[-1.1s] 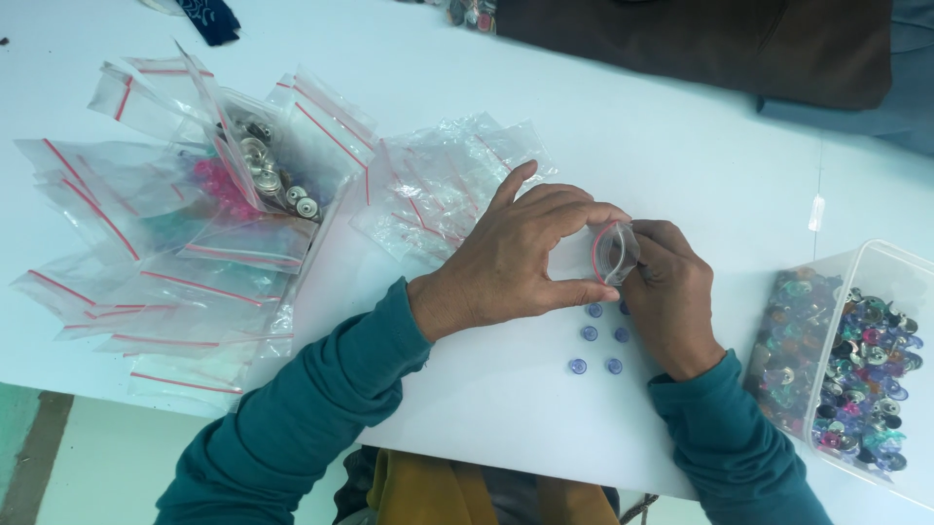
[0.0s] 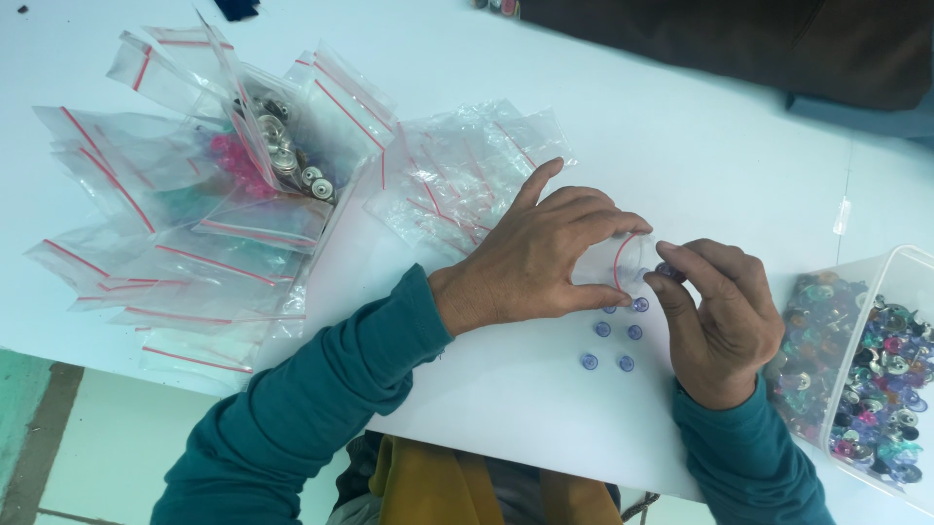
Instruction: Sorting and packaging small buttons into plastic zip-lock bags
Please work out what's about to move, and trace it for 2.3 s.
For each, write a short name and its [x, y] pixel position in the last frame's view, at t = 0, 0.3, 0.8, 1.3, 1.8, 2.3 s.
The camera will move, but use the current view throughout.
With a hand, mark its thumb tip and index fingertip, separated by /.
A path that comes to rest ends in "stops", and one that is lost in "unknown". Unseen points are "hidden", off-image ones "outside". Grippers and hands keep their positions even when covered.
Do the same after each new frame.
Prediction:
small clear zip-lock bag with red seal: [613, 261] [610, 257] [610, 252] [608, 256] [609, 259] [605, 243]
left hand: [630, 305]/[645, 229] [625, 301]/[638, 226] [621, 294]/[635, 221] [618, 296]/[633, 222] [617, 300]/[635, 227] [615, 284]/[629, 206]
right hand: [651, 272]/[671, 252] [676, 251]/[680, 234] [620, 281]/[633, 293] [650, 272]/[661, 249] [646, 273]/[660, 251] [631, 309]/[641, 276]

